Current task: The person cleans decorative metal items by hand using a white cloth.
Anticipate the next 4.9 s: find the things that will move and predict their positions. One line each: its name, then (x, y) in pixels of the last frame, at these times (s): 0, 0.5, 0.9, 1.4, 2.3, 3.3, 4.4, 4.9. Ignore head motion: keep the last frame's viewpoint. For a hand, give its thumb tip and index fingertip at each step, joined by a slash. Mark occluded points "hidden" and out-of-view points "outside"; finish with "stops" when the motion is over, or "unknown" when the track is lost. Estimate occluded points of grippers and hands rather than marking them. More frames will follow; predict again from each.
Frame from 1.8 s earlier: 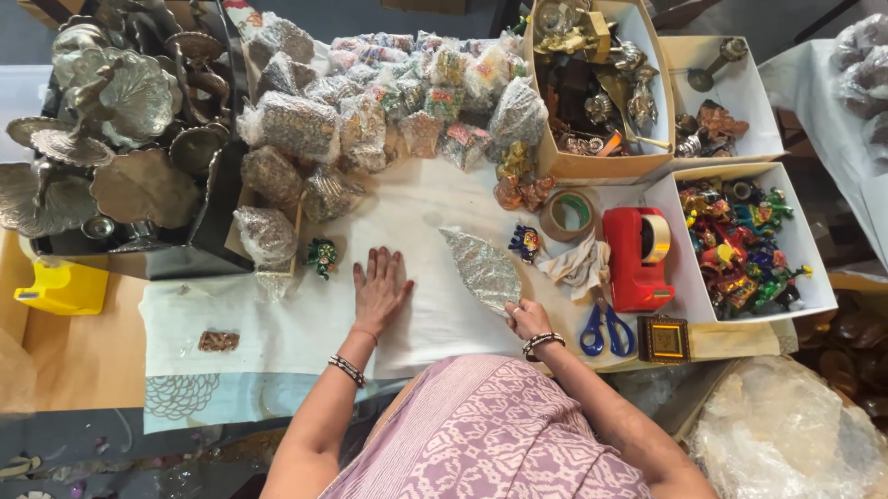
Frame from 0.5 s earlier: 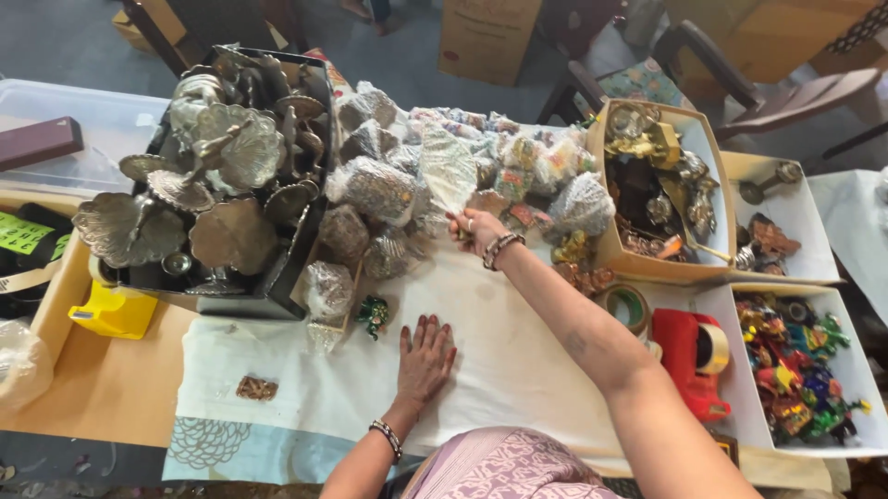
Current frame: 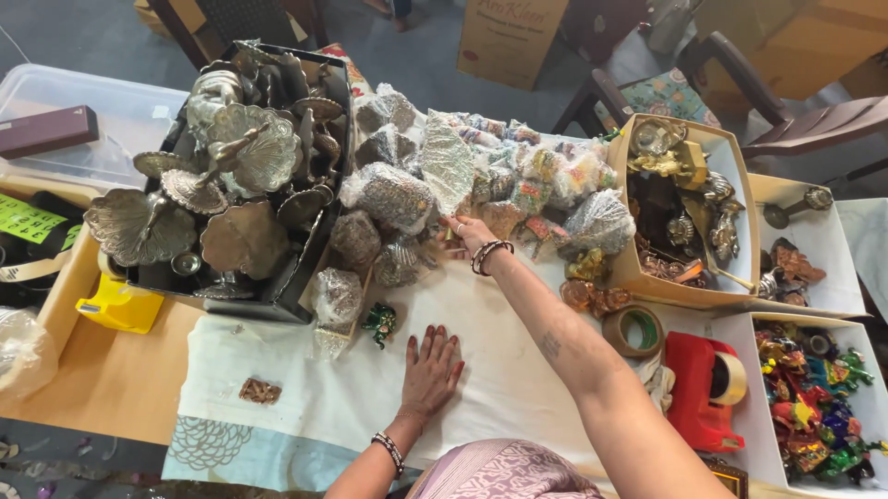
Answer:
brass leaf-shaped dish: (695, 222) (695, 222) (695, 222) (695, 222) (706, 217) (751, 264) (570, 348) (537, 340)
left hand: (460, 362)/(453, 336) (458, 355)/(451, 329) (454, 352)/(451, 327) (529, 375)/(524, 342) (536, 388)/(535, 363) (536, 383)/(536, 360) (501, 373)/(492, 347) (492, 393)/(500, 391)
right hand: (451, 217)/(442, 223) (535, 412)/(525, 375) (550, 439)/(540, 403) (636, 419)/(629, 402) (687, 241)/(707, 250) (765, 311)/(771, 324) (556, 410)/(545, 416) (592, 371)/(593, 372)

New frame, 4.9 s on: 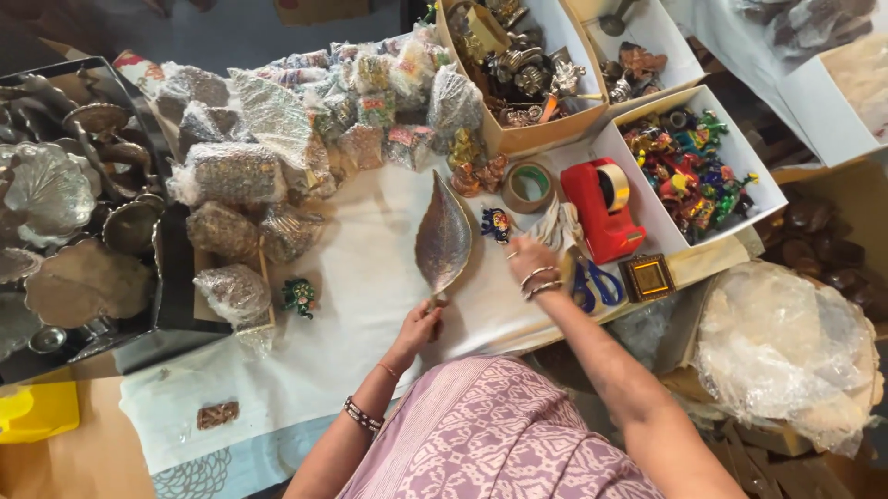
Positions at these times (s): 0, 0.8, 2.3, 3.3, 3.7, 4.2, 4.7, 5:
brass leaf-shaped dish: (443, 241) (437, 243) (437, 243) (443, 250) (442, 260) (451, 265) (447, 264) (438, 283)
white cleaning cloth: (558, 229) (456, 281) (433, 283) (502, 293) (501, 294) (430, 282) (423, 295) (458, 246)
left hand: (435, 308)/(442, 303) (468, 296)/(477, 282) (423, 264)/(437, 272) (425, 302)/(401, 267) (416, 299)/(409, 296) (412, 319)/(409, 321) stops
right hand: (510, 245)/(513, 245) (473, 304)/(469, 291) (585, 354)/(593, 349) (490, 326)/(494, 289) (513, 302)/(507, 288) (432, 294)/(421, 284) (429, 301)/(417, 296) (458, 255)/(450, 246)

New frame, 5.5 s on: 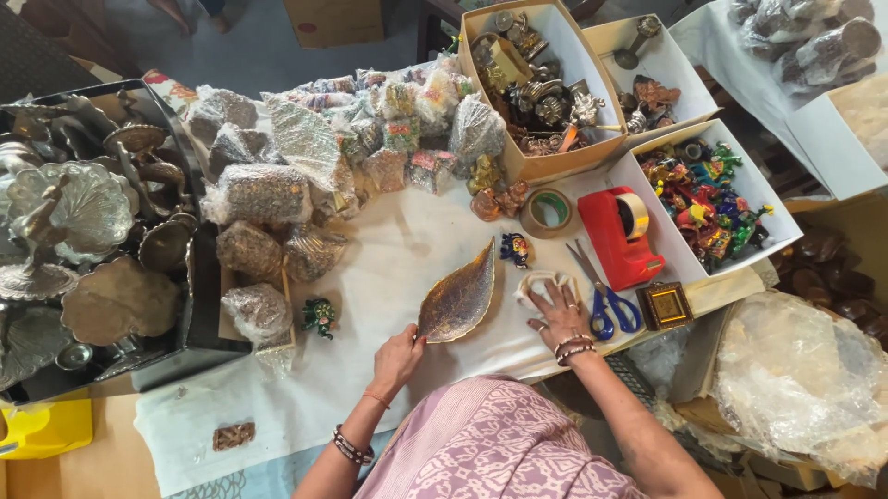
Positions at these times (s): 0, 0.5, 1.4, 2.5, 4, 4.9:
white cleaning cloth: (542, 290) (430, 310) (467, 298) (438, 324) (482, 280) (461, 296)
right hand: (532, 326)/(527, 288) (445, 329)/(436, 308) (477, 302)/(468, 299) (448, 329)/(438, 319) (478, 286)/(484, 279) (474, 300)/(469, 286)

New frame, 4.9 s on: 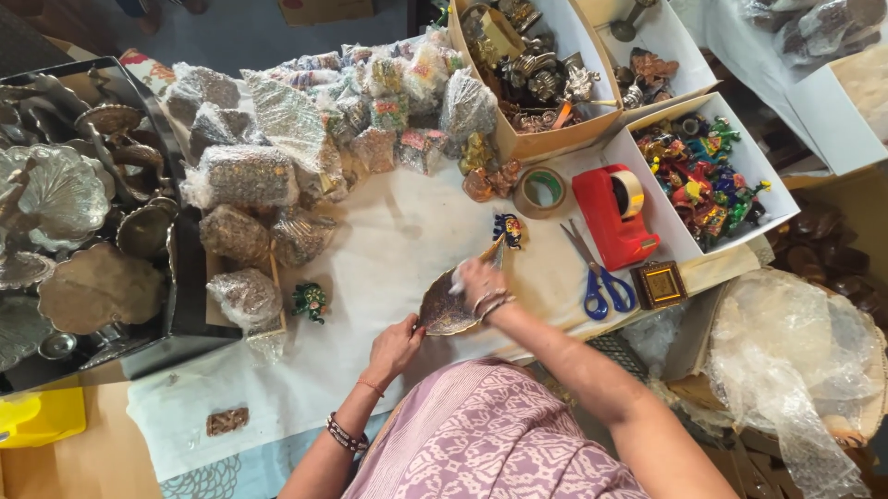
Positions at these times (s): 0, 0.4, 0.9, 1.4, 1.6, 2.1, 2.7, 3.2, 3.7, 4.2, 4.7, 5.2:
brass leaf-shaped dish: (452, 301) (453, 296) (469, 284) (458, 293) (467, 283) (459, 290) (460, 294) (458, 296) (465, 281) (465, 289) (440, 282) (437, 276)
white cleaning cloth: (459, 281) (471, 277) (432, 302) (449, 291) (427, 313) (446, 295) (485, 249) (472, 267) (428, 308) (521, 260) (532, 277) (428, 293)
left hand: (423, 329)/(417, 327) (422, 328)/(415, 326) (423, 328)/(416, 329) (424, 328)/(416, 328) (420, 329)/(416, 326) (425, 327)/(417, 327) (425, 328)/(417, 327) (426, 328)/(417, 328) (426, 332)/(416, 297) (417, 329)/(418, 299) (411, 324)/(424, 340) (413, 325)/(422, 347)
right hand: (473, 285)/(467, 271) (488, 284)/(479, 275) (439, 309)/(431, 294) (469, 303)/(458, 286) (436, 324)/(428, 312) (462, 304)/(453, 294) (496, 256)/(491, 245) (482, 274)/(478, 264) (440, 322)/(429, 307) (528, 267)/(530, 258) (532, 280)/(532, 270) (438, 296)/(435, 290)

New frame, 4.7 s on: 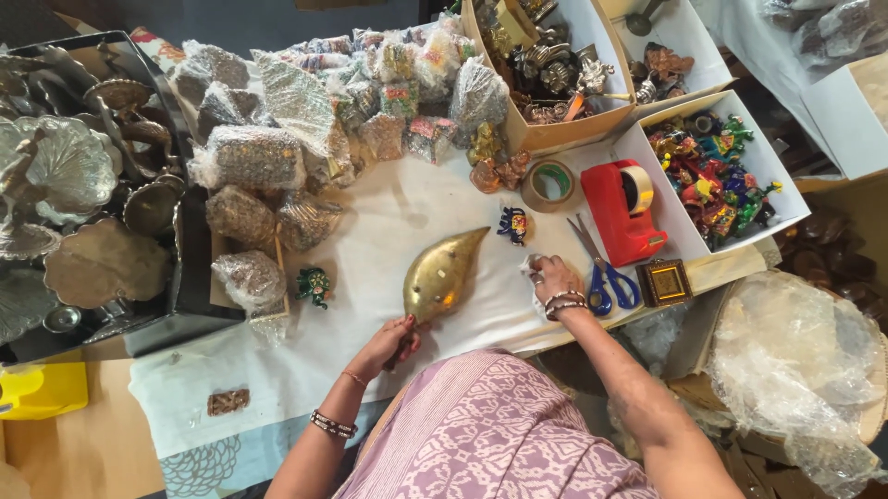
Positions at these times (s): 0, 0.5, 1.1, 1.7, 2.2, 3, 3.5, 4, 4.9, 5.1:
white cleaning cloth: (534, 273) (429, 285) (404, 283) (471, 254) (461, 264) (428, 278) (471, 239) (446, 241) (462, 258) (414, 275)
right hand: (534, 276)/(534, 266) (440, 288)/(436, 282) (414, 301)/(404, 289) (479, 265)/(469, 246) (470, 266)/(462, 257) (442, 297)/(416, 285) (480, 243)/(468, 233) (454, 254)/(442, 248) (475, 266)/(464, 257) (425, 282)/(415, 262)

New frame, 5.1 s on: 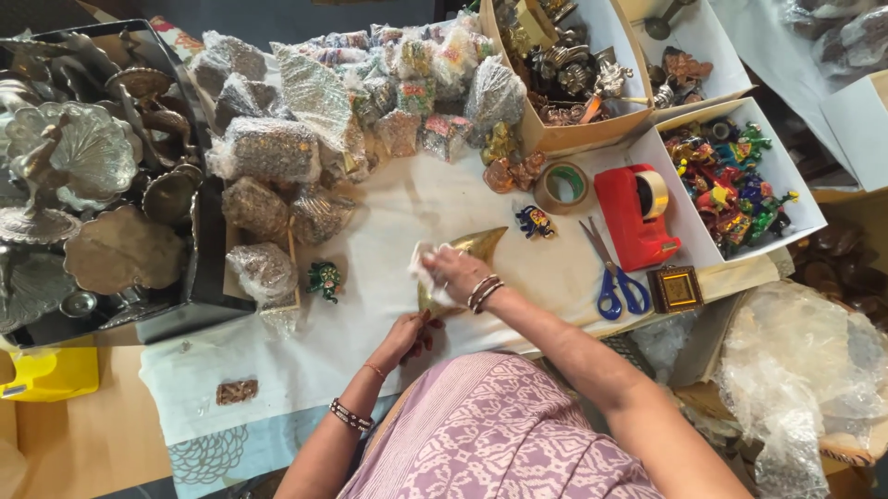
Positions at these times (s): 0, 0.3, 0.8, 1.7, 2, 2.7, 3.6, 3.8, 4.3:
white cleaning cloth: (427, 269) (441, 273) (418, 301) (473, 243) (432, 261) (481, 257) (434, 255) (420, 276) (453, 278)
left hand: (425, 309)/(439, 328) (427, 310)/(440, 330) (414, 303)/(430, 313) (419, 300)/(439, 328) (431, 308)/(436, 328) (431, 309)/(437, 328) (434, 313)/(436, 327) (440, 322)/(436, 329) (436, 323)/(436, 329)
right hand: (438, 276)/(429, 256) (453, 286)/(443, 271) (430, 307)/(416, 294) (482, 255)/(477, 240) (442, 269)/(430, 257) (485, 265)/(486, 262) (451, 264)/(442, 253) (430, 290)/(419, 282) (453, 308)/(439, 305)

